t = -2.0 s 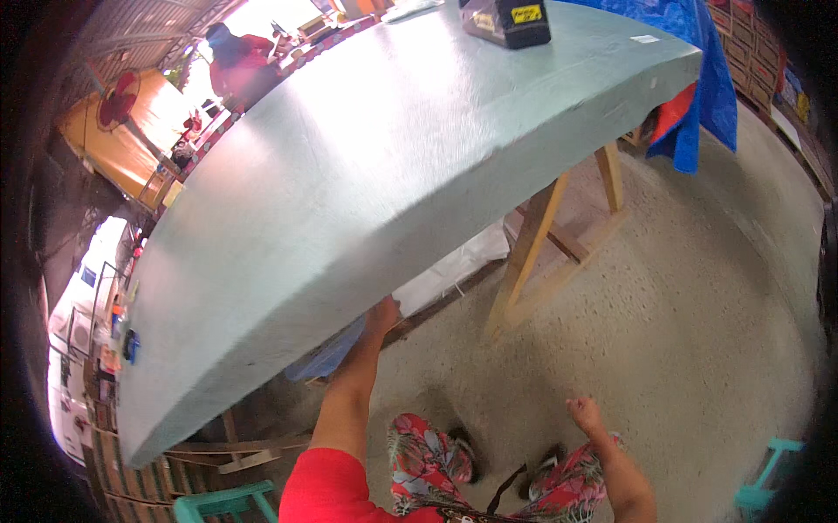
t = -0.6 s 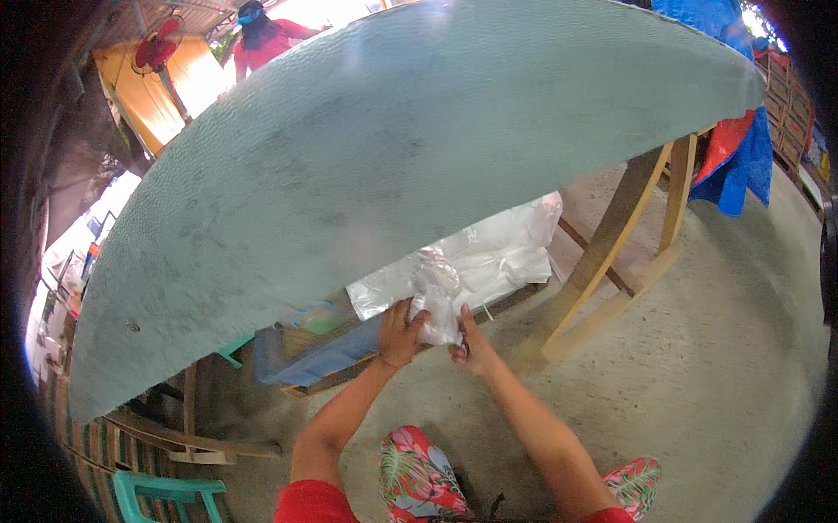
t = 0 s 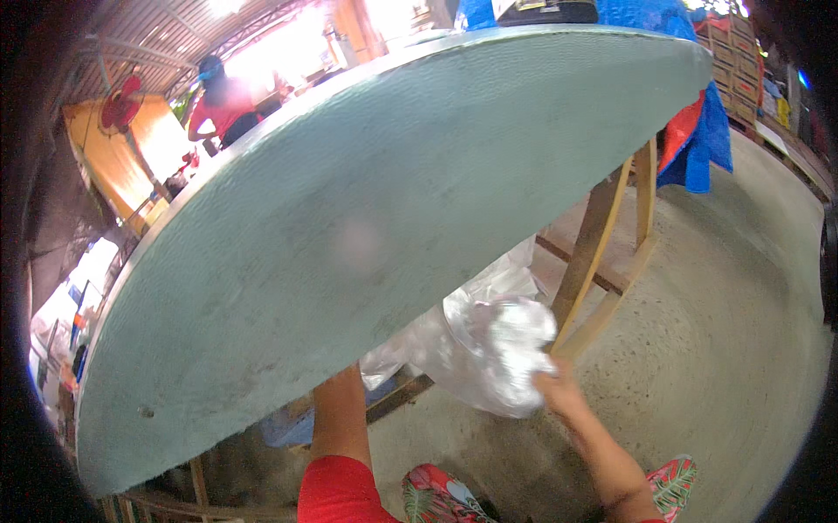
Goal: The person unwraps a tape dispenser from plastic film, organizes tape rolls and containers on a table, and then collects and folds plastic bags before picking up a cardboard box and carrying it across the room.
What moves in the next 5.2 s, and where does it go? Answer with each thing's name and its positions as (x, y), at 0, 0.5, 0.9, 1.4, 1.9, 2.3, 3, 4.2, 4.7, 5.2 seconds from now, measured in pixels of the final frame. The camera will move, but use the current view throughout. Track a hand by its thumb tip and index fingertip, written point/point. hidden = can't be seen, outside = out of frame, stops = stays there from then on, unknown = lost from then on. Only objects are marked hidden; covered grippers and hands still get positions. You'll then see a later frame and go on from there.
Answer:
thick bundle of white plastic bags: (504, 353) (629, 421) (562, 456) (544, 406) (590, 436) (598, 426) (604, 436) (592, 443) (600, 439) (702, 383)
flat tied pack of folded plastic bags: hidden hidden hidden hidden hidden hidden hidden hidden (520, 264) (633, 376)
clear crinkled plastic wrapper: hidden hidden hidden hidden (521, 419) (519, 408) (563, 382) hidden (529, 368) hidden
left hand: (345, 307)/(326, 298) (362, 300)/(337, 289) (435, 360)/(438, 341) (546, 436)/(550, 418) (368, 323)/(355, 328) (312, 271)/(302, 267) (394, 297)/(377, 281) (428, 249)/(429, 217) (488, 308)/(497, 286) (542, 308)/(542, 276)
right hand: (532, 377)/(536, 363) (639, 432)/(639, 415) (612, 444)/(611, 441) (548, 462)/(561, 412) (623, 414)/(615, 405) (630, 393)/(615, 389) (643, 396)/(642, 391) (632, 428)/(633, 415) (633, 427)/(631, 416) (710, 392)/(701, 382)

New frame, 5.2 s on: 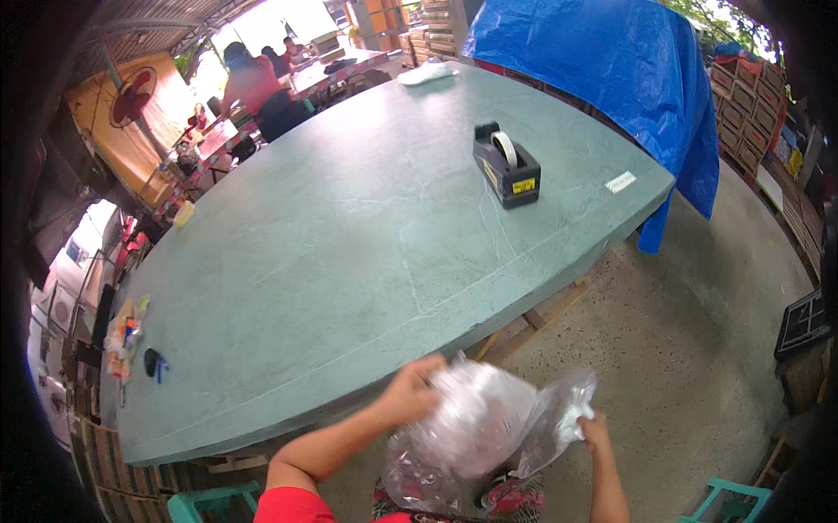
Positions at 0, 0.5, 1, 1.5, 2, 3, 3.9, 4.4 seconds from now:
thick bundle of white plastic bags: (557, 418) (598, 15) (405, 203) (394, 187) (396, 168) stops
flat tied pack of folded plastic bags: (474, 416) (322, 225) (310, 273) stops
clear crinkled plastic wrapper: (419, 477) (225, 321) (233, 407) (241, 352) (256, 398) (226, 366) (220, 335) (220, 335)
large translucent plastic bag: hidden hidden (229, 337) (217, 246) (242, 293) (233, 237) (262, 168) (281, 126)
left hand: (444, 396)/(445, 389) (274, 238)/(281, 215) (247, 347)/(243, 332) (228, 285)/(223, 277) (246, 332)/(244, 328) (235, 312)/(235, 305) (286, 187)/(288, 191) (321, 157)/(332, 155)

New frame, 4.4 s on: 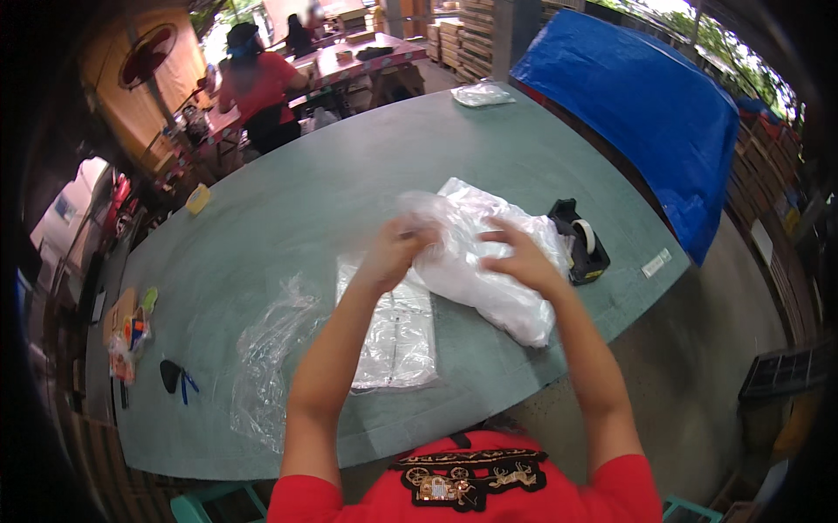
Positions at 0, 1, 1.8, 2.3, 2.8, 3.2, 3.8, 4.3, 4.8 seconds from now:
thick bundle of white plastic bags: (504, 255) (504, 255) (504, 255) (472, 242) (476, 245) (475, 256) (524, 268) (392, 212) (429, 287)
large translucent plastic bag: (439, 242) (416, 246) (414, 333) (435, 338) (301, 331) stops
translucent plastic bag: (504, 303) (532, 385) (615, 347) (544, 304) (550, 313) (557, 322) (523, 367) (483, 280) (516, 318)
left hand: (428, 236)/(436, 232) (446, 237)/(441, 237) (354, 362)/(359, 347) (391, 339)/(391, 332) (184, 309)/(176, 302) (431, 235)/(416, 215) (486, 297)/(504, 281) (366, 243)/(359, 202) (399, 315)/(407, 283)
right hand: (485, 253)/(486, 233) (568, 368)/(567, 367) (620, 305)/(617, 295) (463, 307)/(460, 283) (493, 239)/(485, 244) (518, 294)/(515, 295) (543, 258)/(522, 264) (428, 204)/(422, 195) (554, 317)/(557, 306)

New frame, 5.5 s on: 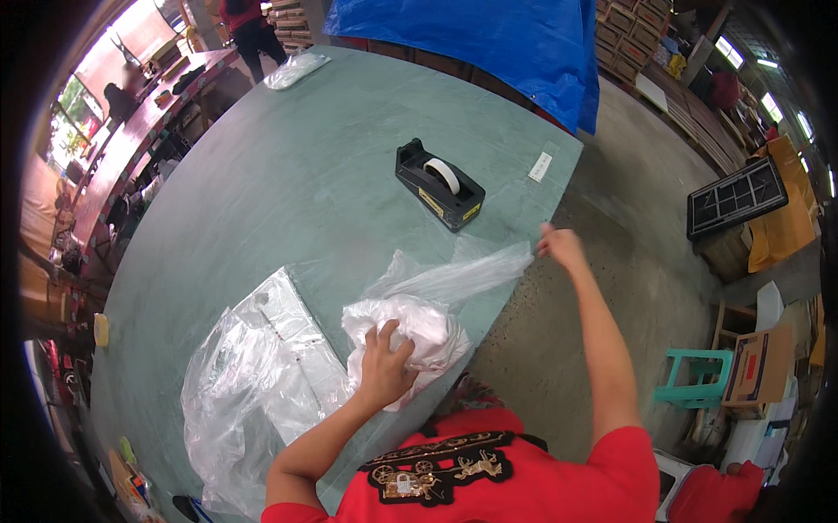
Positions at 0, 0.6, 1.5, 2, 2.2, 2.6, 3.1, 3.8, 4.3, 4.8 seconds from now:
thick bundle of white plastic bags: (409, 343) (262, 359) (341, 373) (364, 342) (388, 352) (350, 338) (360, 290) (332, 253) (322, 164) (299, 91)
translucent plastic bag: (452, 272) (350, 229) (379, 256) (405, 255) (377, 256) (387, 246) (394, 238) (369, 234) (307, 122) (300, 96)
left hand: (407, 371)/(409, 344) (262, 383)/(236, 340) (322, 398)/(322, 329) (335, 358)/(352, 327) (346, 379)/(332, 306) (318, 354)/(312, 296) (323, 298)/(320, 266) (298, 285)/(276, 259) (195, 130)/(189, 130) (236, 268)/(232, 248)
right hand: (540, 230)/(539, 245) (323, 266)/(316, 251) (376, 280)/(376, 269) (432, 262)/(426, 277) (396, 257)/(390, 272) (388, 320)/(384, 317) (358, 344)/(356, 334) (412, 204)/(420, 209) (327, 4)/(327, 7) (332, 140)/(345, 137)

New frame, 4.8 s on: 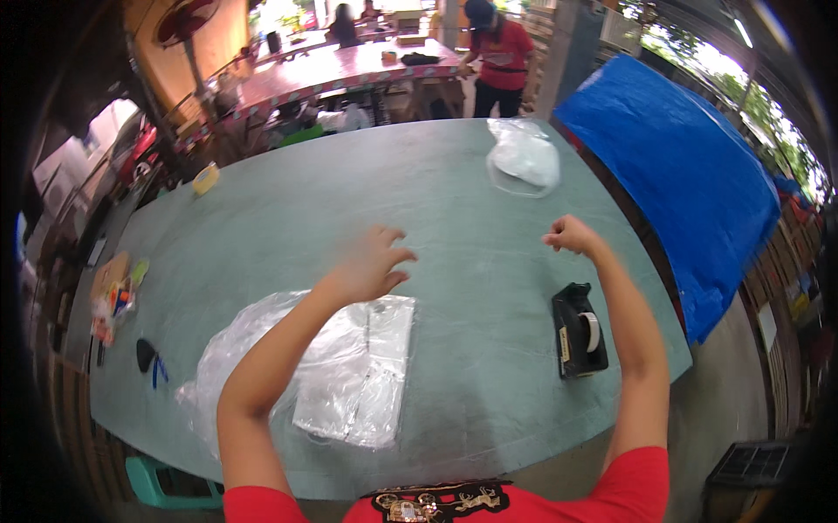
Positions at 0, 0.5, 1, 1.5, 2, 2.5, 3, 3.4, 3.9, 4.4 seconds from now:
flat tied pack of folded plastic bags: (356, 370) (356, 370) (347, 368) (420, 350) (448, 334) outside (690, 500) (763, 358) (692, 249) (675, 224)
large translucent plastic bag: (242, 360) (256, 370) (214, 400) (269, 456) (310, 358) stops
left hand: (399, 276)/(410, 259) (247, 378)/(228, 356) (159, 380)/(157, 372) (261, 416)/(258, 399) (241, 330)/(236, 300) (550, 520)/(562, 497) (631, 440)/(634, 425) (694, 364)/(693, 354) (650, 272)/(642, 269) (556, 176)/(553, 162)
right hand: (543, 240)/(553, 245) outside (346, 438)/(342, 407) (452, 409)/(450, 386) (504, 366)/(505, 352) outside (704, 498)/(702, 490) (770, 363)/(767, 357) (703, 226)/(696, 224) (685, 225)/(678, 223)

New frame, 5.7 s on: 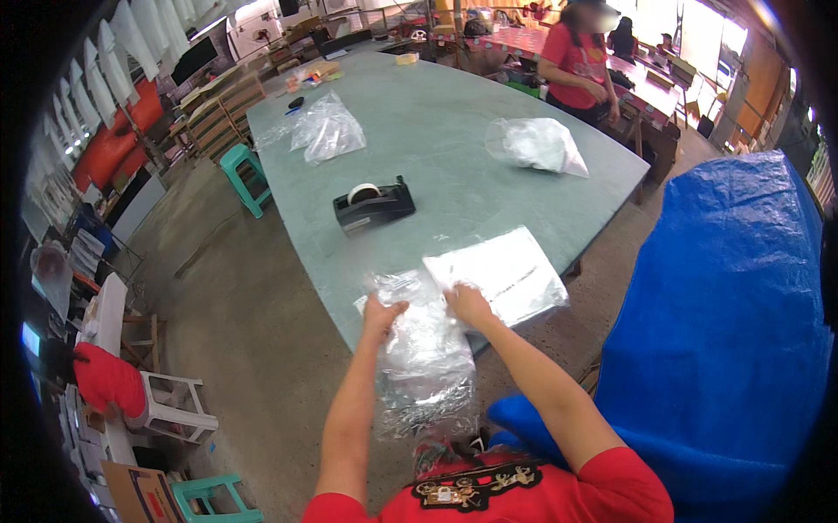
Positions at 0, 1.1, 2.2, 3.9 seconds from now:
flat tied pack of folded plastic bags: (498, 277) (517, 274) (523, 263) (505, 352)
flat clear pack of plastic bags: (422, 346) (429, 334) (508, 278) (485, 357)
left hand: (400, 300)/(381, 289) (462, 301)/(466, 290) (508, 254)/(509, 241) (310, 211)/(315, 206)
right hand: (444, 297)/(455, 289) (512, 316)/(515, 310) (547, 289)/(543, 287) (474, 396)/(482, 403)

